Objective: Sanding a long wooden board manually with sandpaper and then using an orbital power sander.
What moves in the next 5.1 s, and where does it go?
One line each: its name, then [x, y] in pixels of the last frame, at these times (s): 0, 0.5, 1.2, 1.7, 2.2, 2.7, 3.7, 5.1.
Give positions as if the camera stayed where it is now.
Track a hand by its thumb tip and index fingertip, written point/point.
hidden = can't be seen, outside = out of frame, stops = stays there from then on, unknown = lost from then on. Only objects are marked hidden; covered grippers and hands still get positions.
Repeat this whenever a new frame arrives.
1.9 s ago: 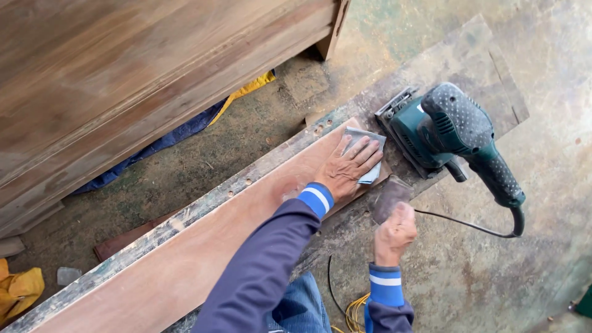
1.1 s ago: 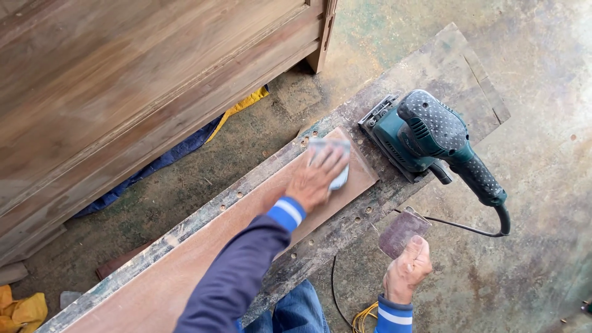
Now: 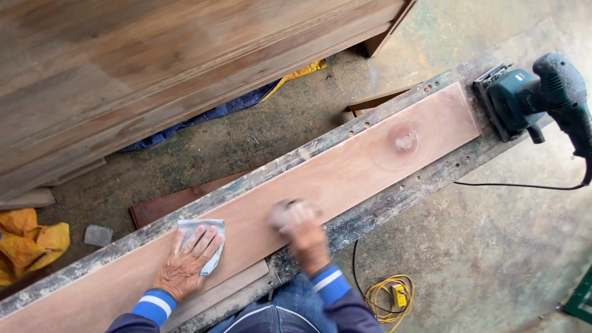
light blue folded sandpaper: [202, 243] [208, 244] [237, 238] [243, 241] [243, 243] [243, 238] [246, 237] [192, 262]
dark brown sandpaper piece: [289, 215] [307, 228] [358, 164] [300, 189] [303, 184] [311, 172] [401, 138] [302, 181]
left hand: [210, 266]/[219, 237] [215, 263]/[223, 236] [249, 260]/[253, 227] [251, 260]/[256, 231] [252, 260]/[258, 233] [252, 258]/[258, 231] [255, 257]/[259, 229] [205, 283]/[206, 254]
right hand: [285, 226]/[286, 213] [303, 237]/[308, 221] [350, 172]/[353, 169] [300, 202]/[297, 187] [296, 199]/[297, 182] [311, 181]/[315, 166] [386, 152]/[392, 146] [297, 186]/[289, 178]

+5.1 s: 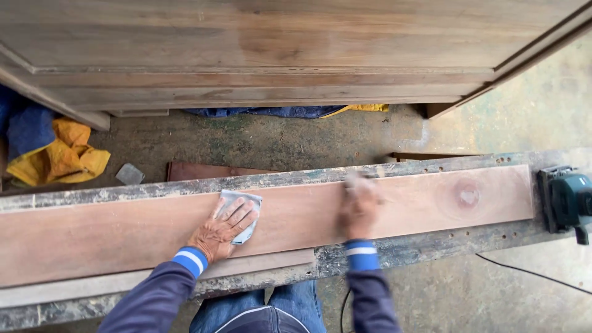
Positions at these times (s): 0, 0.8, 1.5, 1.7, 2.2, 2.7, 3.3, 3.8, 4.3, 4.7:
light blue folded sandpaper: [239, 216] [233, 217] [231, 218] [230, 219] [231, 217] [228, 220] [221, 214] [222, 206] [190, 205] [190, 206]
dark brown sandpaper piece: [359, 187] [376, 182] [429, 181] [344, 192] [339, 196] [390, 191] [367, 180] [348, 180] [368, 211] [295, 200]
left hand: [240, 239]/[255, 213] [238, 239]/[251, 214] [236, 239]/[249, 214] [234, 239]/[248, 214] [236, 241]/[249, 215] [233, 241]/[246, 214] [220, 238]/[241, 208] [225, 231]/[240, 204] [197, 228]/[211, 204] [197, 228]/[209, 205]
right hand: [352, 189]/[349, 180] [371, 193]/[375, 177] [423, 184]/[426, 174] [345, 200]/[347, 185] [327, 207]/[332, 193] [379, 194]/[383, 185] [351, 185]/[361, 169] [333, 186]/[345, 174] [356, 209]/[360, 209] [283, 208]/[292, 194]

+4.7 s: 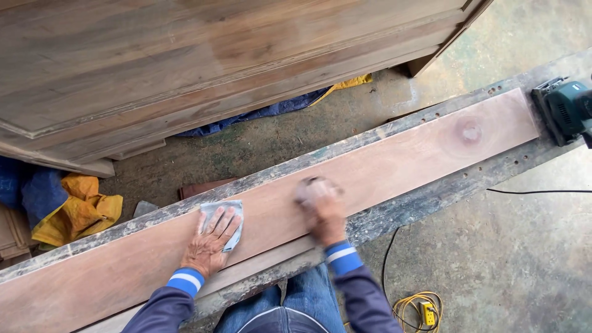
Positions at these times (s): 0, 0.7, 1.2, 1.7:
dark brown sandpaper piece: [315, 191] [430, 136] [411, 153] [280, 195]
left hand: [233, 242]/[239, 217] [228, 254]/[234, 226] [235, 251]/[241, 224] [236, 250]/[241, 222]
right hand: [306, 201]/[311, 186] [424, 139]/[429, 132] [403, 164]/[403, 151] [277, 215]/[271, 194]

